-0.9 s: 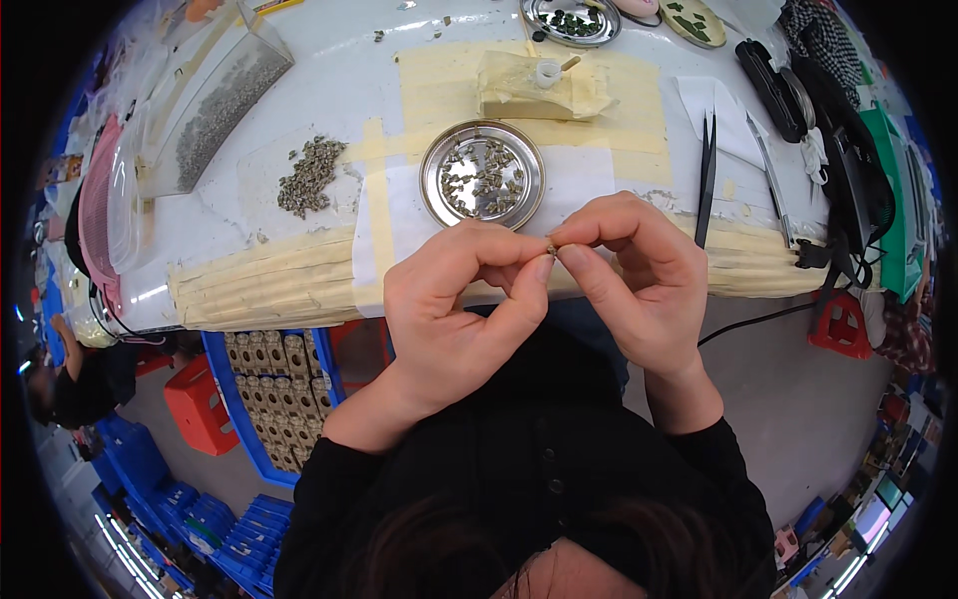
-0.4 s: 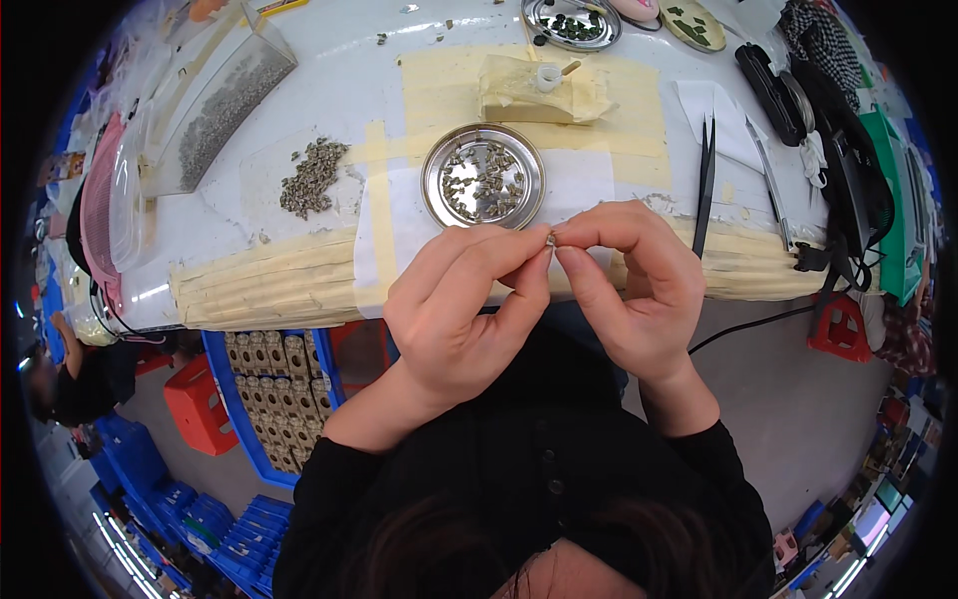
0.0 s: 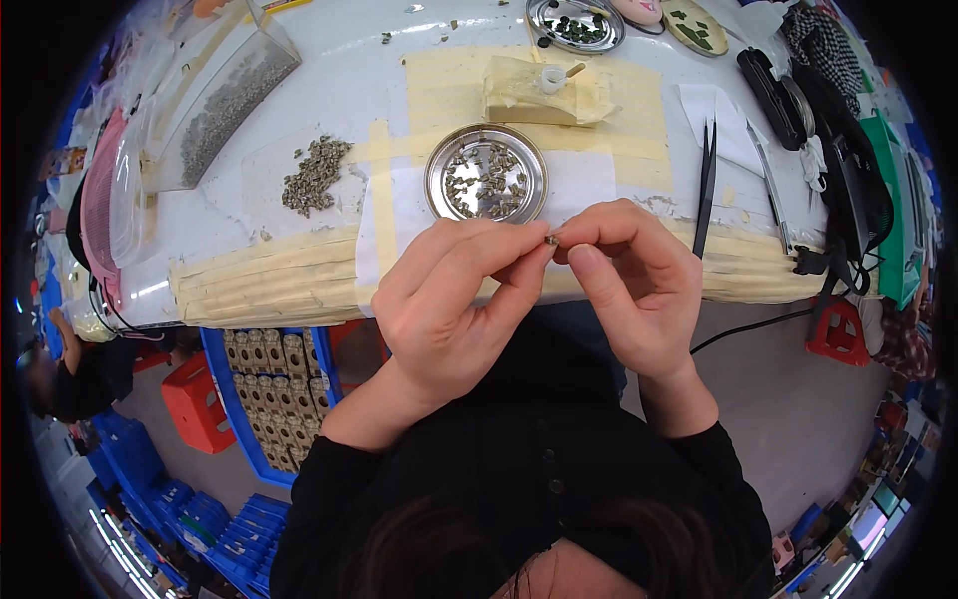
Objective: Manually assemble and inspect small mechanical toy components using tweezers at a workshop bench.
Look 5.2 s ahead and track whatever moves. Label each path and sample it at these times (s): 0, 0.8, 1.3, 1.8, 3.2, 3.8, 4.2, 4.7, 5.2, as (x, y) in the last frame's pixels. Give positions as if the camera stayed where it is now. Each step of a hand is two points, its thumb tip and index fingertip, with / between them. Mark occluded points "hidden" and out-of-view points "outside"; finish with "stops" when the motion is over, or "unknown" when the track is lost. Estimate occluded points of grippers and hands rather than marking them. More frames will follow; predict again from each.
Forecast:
small metal component: (551, 240) (555, 257) (556, 258) (555, 255) (517, 216) (476, 205) (493, 207) (555, 194) (535, 185)
tiny dark green piece: hidden hidden hidden hidden hidden (603, 206) (604, 204) (578, 212) (542, 224)
left hand: (533, 246)/(530, 228) (545, 273)/(546, 256) (541, 273)/(546, 257) (537, 272)/(547, 251) (490, 217)/(519, 214) (452, 214)/(474, 200) (471, 219)/(490, 199) (542, 214)/(542, 188) (524, 202)/(523, 183)
right hand: (572, 254)/(563, 239) (565, 257)/(554, 240) (568, 259)/(559, 243) (566, 254)/(559, 238) outside (632, 209)/(645, 196) (615, 205)/(626, 202) (557, 227)/(573, 224) (548, 229)/(557, 216)

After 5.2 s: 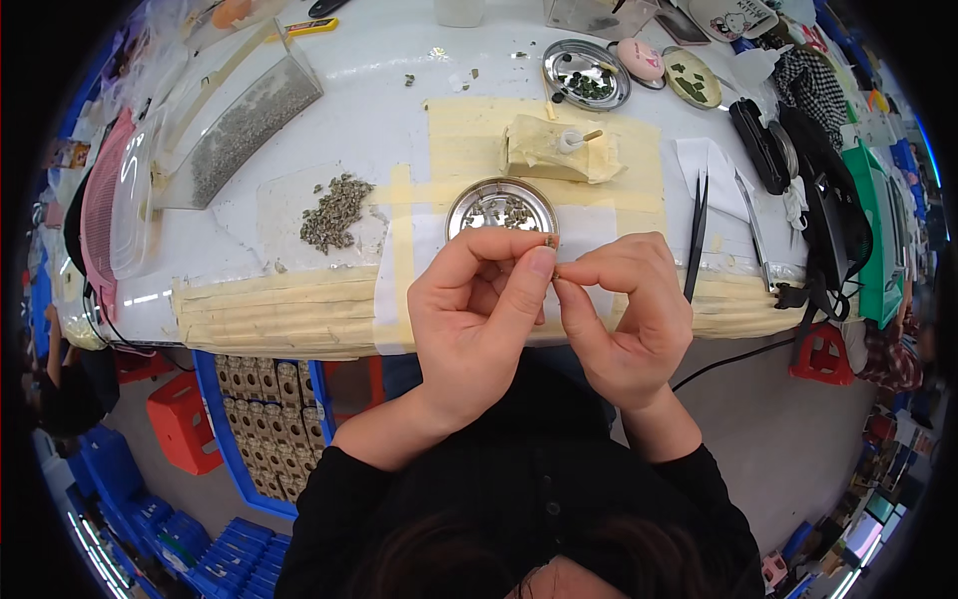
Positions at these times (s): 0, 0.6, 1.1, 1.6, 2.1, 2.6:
small metal component: (552, 241) (550, 239) (509, 213) (511, 218) (522, 225) (523, 225)
needle applicator with tan handle: (591, 136) (591, 136) (591, 136) (619, 226) (597, 242) (592, 247)
left hand: (542, 256)/(541, 238) (541, 260)/(541, 241) (499, 229)/(499, 212) (500, 236)/(500, 218) (515, 246)/(511, 227) (513, 245)/(513, 227)
right hand: (559, 279)/(570, 269) (553, 276)/(567, 268) (613, 148)/(619, 130) (600, 225)/(613, 205) (595, 251)/(589, 227) (582, 251)/(583, 232)

